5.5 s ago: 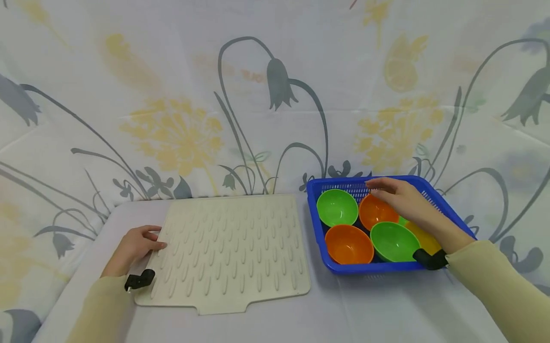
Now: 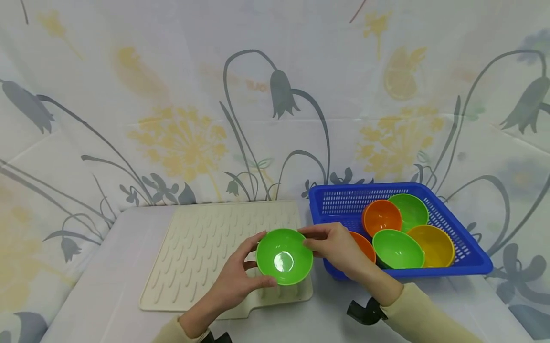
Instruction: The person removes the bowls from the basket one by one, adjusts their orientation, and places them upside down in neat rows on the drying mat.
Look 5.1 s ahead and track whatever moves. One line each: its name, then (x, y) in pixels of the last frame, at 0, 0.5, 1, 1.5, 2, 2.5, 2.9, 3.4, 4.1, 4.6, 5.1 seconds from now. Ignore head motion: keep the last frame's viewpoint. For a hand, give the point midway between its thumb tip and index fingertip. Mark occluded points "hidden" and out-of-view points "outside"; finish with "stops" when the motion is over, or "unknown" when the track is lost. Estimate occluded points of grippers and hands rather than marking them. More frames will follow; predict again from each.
green plastic bowl: (284, 256) (279, 252) (278, 249) (274, 247) (270, 245) (271, 249) (268, 247) (260, 249) (235, 239) (216, 228) (204, 225)
left hand: (275, 253) (265, 245) (264, 247) (261, 247) (261, 253) (262, 253) (258, 247) (254, 248) (233, 237) (213, 227) (200, 224)
right hand: (303, 236) (299, 234) (301, 235) (297, 240) (291, 237) (286, 241) (284, 240) (274, 245) (254, 236) (233, 227) (222, 227)

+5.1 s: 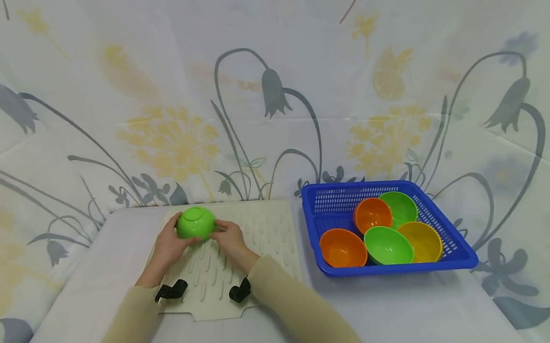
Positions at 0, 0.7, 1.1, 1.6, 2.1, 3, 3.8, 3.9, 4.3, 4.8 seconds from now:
orange plastic bowl: (343, 249) (343, 249) (343, 249) (343, 249) (343, 249) (343, 249) (343, 249) (343, 248) (342, 245) (340, 229)
right hand: (215, 227) (206, 226) (209, 225) (219, 204) (232, 183) (313, 199) (329, 231) (329, 231) (333, 225) (339, 210)

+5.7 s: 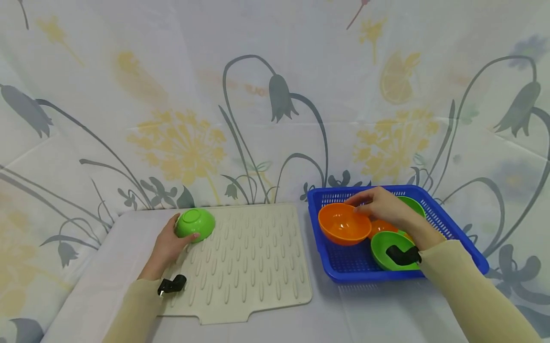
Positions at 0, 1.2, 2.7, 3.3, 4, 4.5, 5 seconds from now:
orange plastic bowl: (345, 224) (306, 258) (285, 258) (273, 256) (267, 255) (265, 256) (264, 259)
left hand: (191, 223) (253, 246) (272, 258) (262, 259) (257, 266) (248, 254) (253, 258)
right hand: (352, 207) (317, 238) (303, 242) (293, 245) (284, 245) stops

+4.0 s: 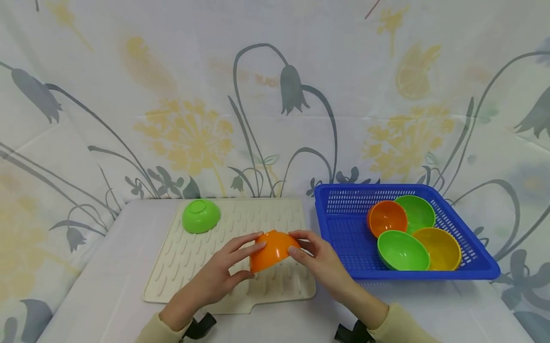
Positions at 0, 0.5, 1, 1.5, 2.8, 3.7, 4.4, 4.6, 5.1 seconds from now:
orange plastic bowl: (274, 251) (272, 252) (271, 254) (269, 256) (254, 235) (244, 218) (239, 218) stops
left hand: (263, 260) (254, 249) (258, 253) (258, 253) (250, 230) (241, 215) (237, 214) stops
right hand: (290, 241) (292, 241) (293, 242) (291, 244) (268, 230) (257, 215) (253, 217) (253, 215) (254, 212)

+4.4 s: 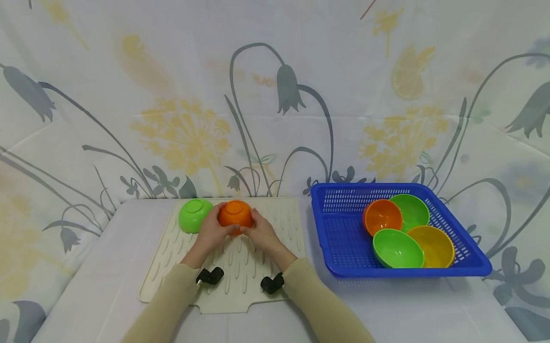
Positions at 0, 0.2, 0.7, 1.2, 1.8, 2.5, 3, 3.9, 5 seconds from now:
green plastic bowl: (399, 249) (399, 249) (399, 249) (399, 249) (399, 249) (399, 249) (399, 249) (394, 249) (383, 237)
right hand: (249, 217) (250, 214) (251, 212) (254, 206) (269, 181) (342, 177) (378, 211) (387, 233) (385, 221)

